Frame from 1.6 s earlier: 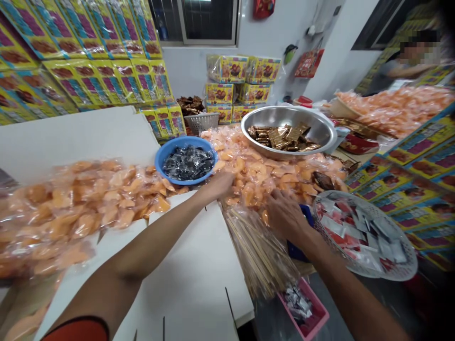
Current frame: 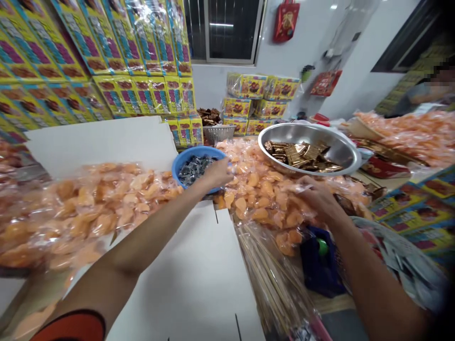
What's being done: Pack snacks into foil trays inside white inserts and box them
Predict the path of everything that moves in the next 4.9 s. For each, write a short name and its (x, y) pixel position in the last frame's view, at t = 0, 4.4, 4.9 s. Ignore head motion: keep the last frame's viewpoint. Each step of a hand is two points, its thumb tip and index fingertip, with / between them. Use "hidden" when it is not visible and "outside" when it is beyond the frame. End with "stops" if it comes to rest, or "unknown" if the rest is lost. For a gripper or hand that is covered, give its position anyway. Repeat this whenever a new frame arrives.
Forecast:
left hand: (230, 176)/(232, 164) outside/(264, 324) (127, 242)/(134, 223)
right hand: (294, 192)/(295, 192) (202, 166)/(203, 147) unknown

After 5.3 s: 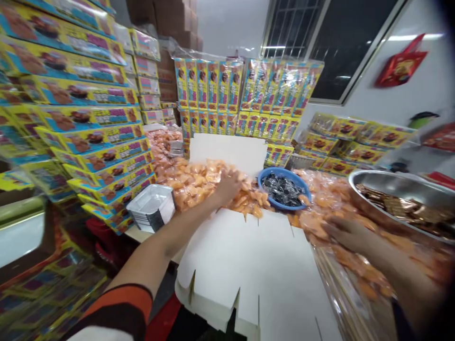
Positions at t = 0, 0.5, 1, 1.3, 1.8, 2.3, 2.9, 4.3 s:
wrapped orange snack: (179, 236) (179, 236) (179, 236) (179, 236) (185, 226) (191, 216) (201, 170) hidden
left hand: (238, 188)/(242, 186) (221, 178)/(218, 176) (225, 217)/(231, 215) (220, 189)/(224, 188) (181, 242)/(185, 235) (189, 220)/(193, 219) (202, 168)/(201, 172) (162, 232)/(160, 238)
right hand: (317, 223)/(334, 233) (294, 215)/(289, 212) (250, 239)/(244, 227) (245, 209)/(242, 200) (255, 216)/(257, 205) (255, 212)/(256, 204) (254, 214)/(250, 212) (254, 217)/(250, 213)

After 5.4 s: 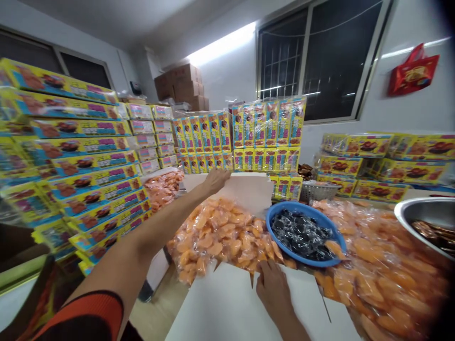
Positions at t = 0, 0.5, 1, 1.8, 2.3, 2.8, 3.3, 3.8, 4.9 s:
white cardboard insert with yellow edges: (229, 196) (242, 231) outside outside outside outside (271, 335) (272, 333) (273, 327)
left hand: (226, 175)/(228, 176) (186, 197)/(187, 191) outside/(229, 295) (249, 331)/(241, 290) outside outside outside outside outside
right hand: (266, 278)/(258, 273) (349, 296)/(312, 279) outside (276, 299)/(284, 279) outside outside outside outside outside

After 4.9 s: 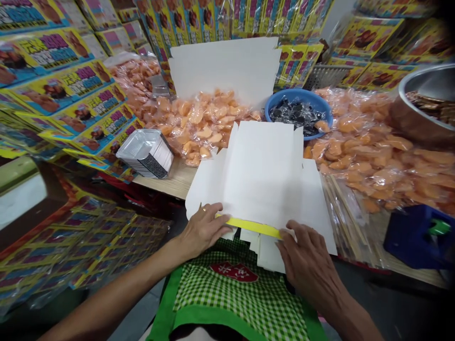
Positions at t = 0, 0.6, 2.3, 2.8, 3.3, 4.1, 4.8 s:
white cardboard insert with yellow edges: (262, 177) (255, 166) (272, 199) (247, 207) (252, 202) (245, 201) (239, 197)
left hand: (229, 226)/(229, 219) (224, 215)/(223, 201) (229, 216)/(247, 210) (201, 243)/(198, 220) (192, 229)/(196, 210) (201, 220)/(200, 217) (203, 237)/(209, 223)
right hand: (286, 241)/(281, 239) (249, 224)/(234, 224) (325, 216)/(322, 204) unknown

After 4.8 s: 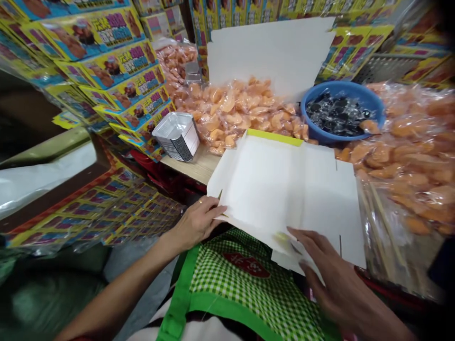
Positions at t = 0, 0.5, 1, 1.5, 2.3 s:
white cardboard insert with yellow edges: (264, 188) (272, 178) (275, 179) (275, 181) (261, 184)
left hand: (223, 220)/(231, 207) (235, 204)/(235, 203) (229, 216)/(235, 215) (238, 216)/(240, 208) (242, 226)/(243, 222)
right hand: (302, 256)/(288, 232) (302, 230)/(303, 219) (307, 245)/(296, 243) (301, 238)/(296, 229) (261, 241)/(242, 242)

